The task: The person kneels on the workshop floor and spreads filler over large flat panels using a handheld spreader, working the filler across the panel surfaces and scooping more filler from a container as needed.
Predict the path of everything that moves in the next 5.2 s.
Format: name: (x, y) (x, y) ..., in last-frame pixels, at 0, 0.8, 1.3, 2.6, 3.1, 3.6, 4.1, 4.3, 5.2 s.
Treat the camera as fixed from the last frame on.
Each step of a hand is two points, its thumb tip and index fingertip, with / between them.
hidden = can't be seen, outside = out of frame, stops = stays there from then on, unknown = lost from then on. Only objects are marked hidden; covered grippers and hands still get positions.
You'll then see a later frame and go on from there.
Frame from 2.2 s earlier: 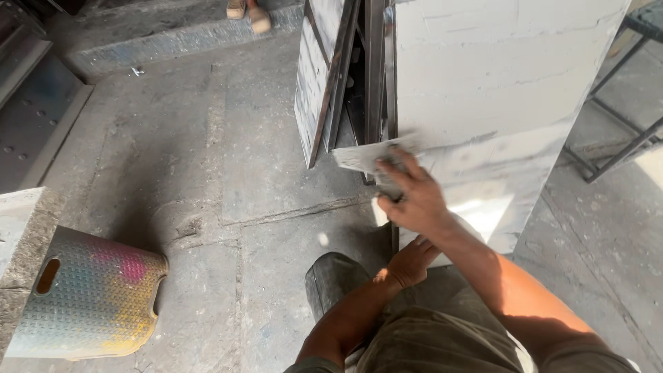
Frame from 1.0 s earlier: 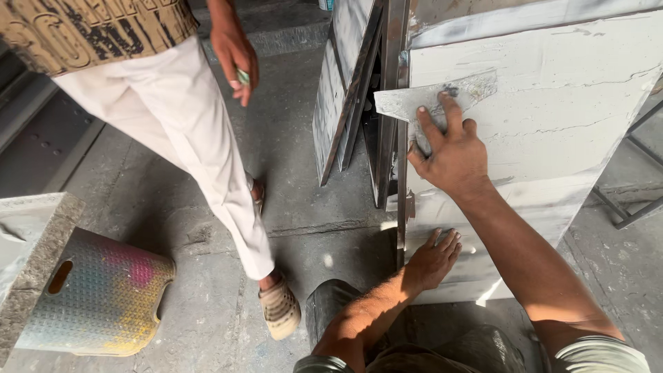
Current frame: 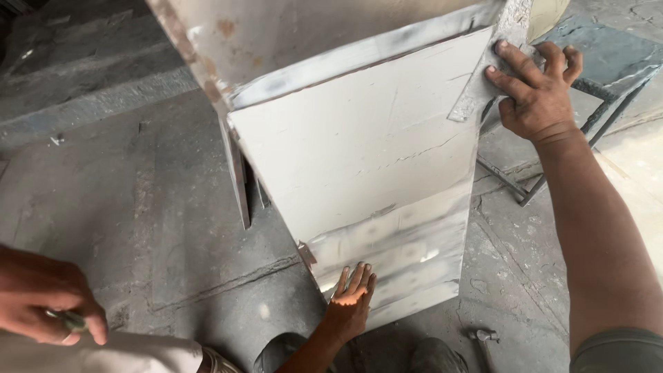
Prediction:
T-shaped metal filler spreader: (499, 64) (490, 168) (478, 210) (298, 123) (539, 67) (434, 301) (363, 276) (363, 266) (572, 102)
left hand: (368, 305)/(372, 273) (366, 304)/(371, 275) (389, 294)/(387, 259) (342, 303)/(374, 290) (350, 297)/(378, 293) (380, 272)/(423, 249) (285, 302)/(293, 264) (245, 292)/(283, 253) (233, 273)/(290, 242)
right hand: (511, 103)/(493, 87) (481, 196)/(471, 168) (480, 240)/(472, 213) (336, 149)/(309, 142) (567, 92)/(539, 80) (449, 326)/(431, 301) (381, 324)/(363, 298) (367, 309)/(354, 286) (509, 133)/(521, 113)

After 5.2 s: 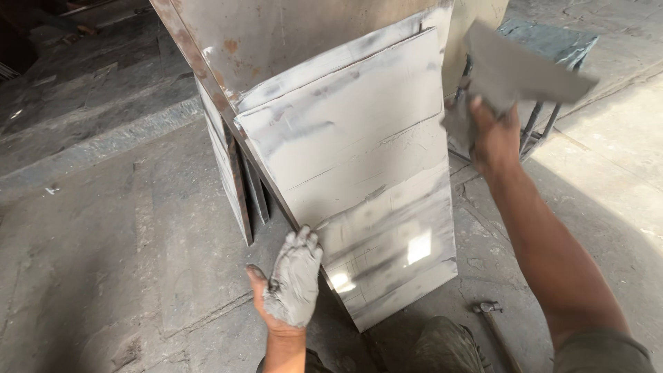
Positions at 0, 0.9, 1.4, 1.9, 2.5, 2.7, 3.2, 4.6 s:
T-shaped metal filler spreader: (508, 78) (259, 288) (287, 100) (277, 92) (305, 132) (290, 121) (404, 289) (368, 205)
left hand: (247, 266)/(294, 232) (189, 319)/(212, 279) (261, 316)/(289, 284) (263, 320)/(290, 288) (270, 306)/(295, 276) (262, 311)/(287, 280) (272, 297)/(303, 269) (384, 362)/(366, 321)
right hand: (465, 111)/(471, 94) (270, 303)/(268, 287) (291, 129)/(297, 114) (286, 127)/(293, 104) (306, 166)/(307, 156) (308, 162)/(318, 144) (404, 318)/(389, 311) (346, 211)/(380, 195)

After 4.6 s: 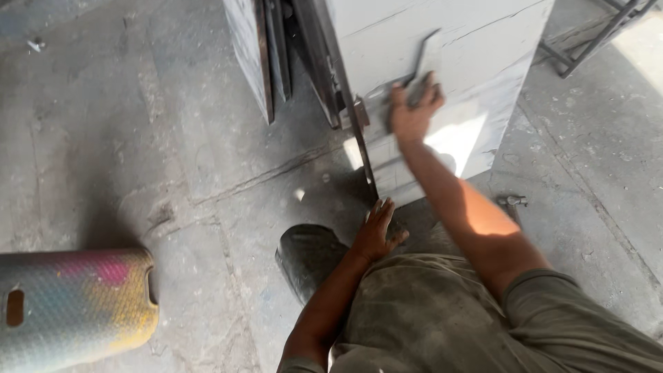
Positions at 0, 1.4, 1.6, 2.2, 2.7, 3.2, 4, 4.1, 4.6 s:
T-shaped metal filler spreader: (423, 70) (366, 15) (356, 12) outside (552, 99) (438, 144) (437, 172) (428, 190) (485, 137)
left hand: (410, 232)/(395, 198) (313, 176)/(347, 150) (360, 189)/(394, 175) (386, 183)/(417, 181) (439, 112)/(473, 98) (319, 150)/(368, 118) (401, 164)/(424, 145) (406, 160)/(431, 147) (416, 222)/(407, 188)
right hand: (397, 75)/(439, 60) (412, 48)/(381, 43) (396, 36)/(367, 32) outside (560, 126)/(556, 102) (455, 173)/(433, 149) (442, 200)/(426, 175) (445, 207)/(423, 190) (513, 135)/(479, 136)

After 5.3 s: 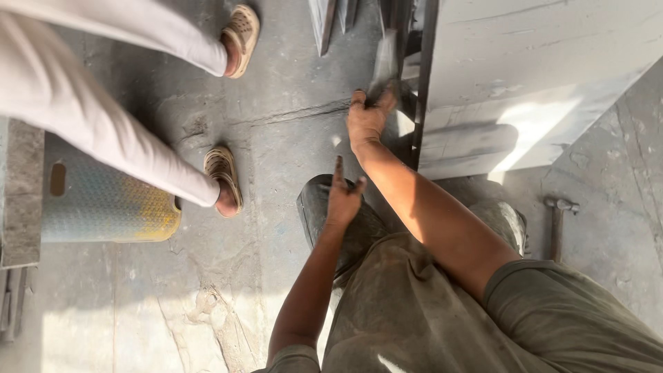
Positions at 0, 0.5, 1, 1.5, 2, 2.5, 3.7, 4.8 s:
T-shaped metal filler spreader: (384, 70) (413, 131) (481, 5) outside outside (544, 173) (472, 190) (440, 101)
left hand: (362, 176)/(337, 154) (366, 122)/(424, 105) (347, 114)/(391, 88) (440, 139)/(477, 145) (428, 153)/(458, 158) (522, 115)/(568, 118) (449, 156)/(484, 146) (345, 167)/(375, 168)
right hand: (352, 90)/(395, 80) (451, 165)/(425, 137) (515, 58)/(486, 42) (606, 42)/(568, 20) outside (573, 199)/(555, 175) (488, 211)/(481, 173) (409, 103)/(459, 95)

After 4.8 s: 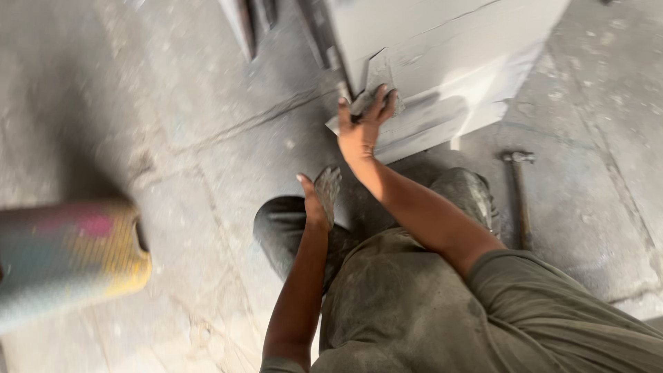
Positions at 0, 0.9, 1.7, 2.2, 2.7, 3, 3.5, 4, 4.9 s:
T-shaped metal filler spreader: (371, 88) (373, 145) outside outside (415, 179) (365, 98) (379, 106) (378, 68) (401, 110)
left hand: (297, 174)/(330, 166) (254, 109)/(298, 71) (369, 148)/(399, 144) (394, 128)/(428, 123) (371, 110)/(417, 98) (269, 153)/(322, 116) (203, 126)/(245, 79) (226, 202)/(258, 170) (192, 190)/(266, 146)
right hand: (342, 97)/(388, 78) (416, 150)/(380, 159) (541, 25)/(519, 9) outside (447, 179)/(425, 163) (386, 150)/(368, 122) (395, 152)/(374, 134) (367, 87)/(365, 49) (418, 119)/(401, 102)

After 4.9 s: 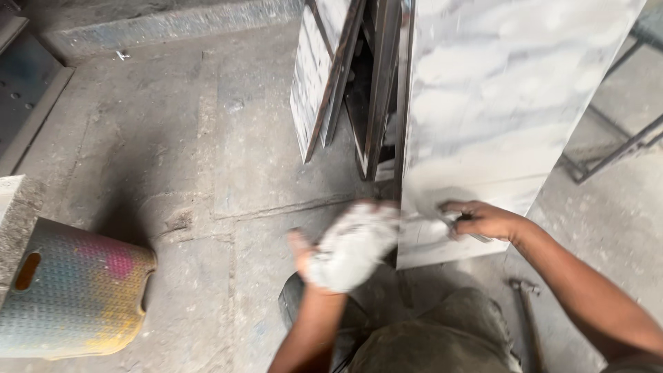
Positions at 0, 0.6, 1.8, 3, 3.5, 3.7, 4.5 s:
T-shaped metal filler spreader: (439, 220) (441, 88) (520, 236) (411, 260) (418, 186) (417, 187) (602, 188)
left hand: (299, 229)/(369, 207) (324, 247)/(363, 230) (346, 249)/(357, 259) (371, 225)/(417, 218) (332, 241)/(367, 225) (376, 253)/(400, 254) (439, 242)/(458, 250)
right hand: (453, 228)/(438, 214) (437, 93)/(443, 82) (537, 235)/(514, 232) (431, 285)/(416, 263) (437, 205)/(422, 197) (443, 212)/(425, 201) (606, 213)/(602, 189)

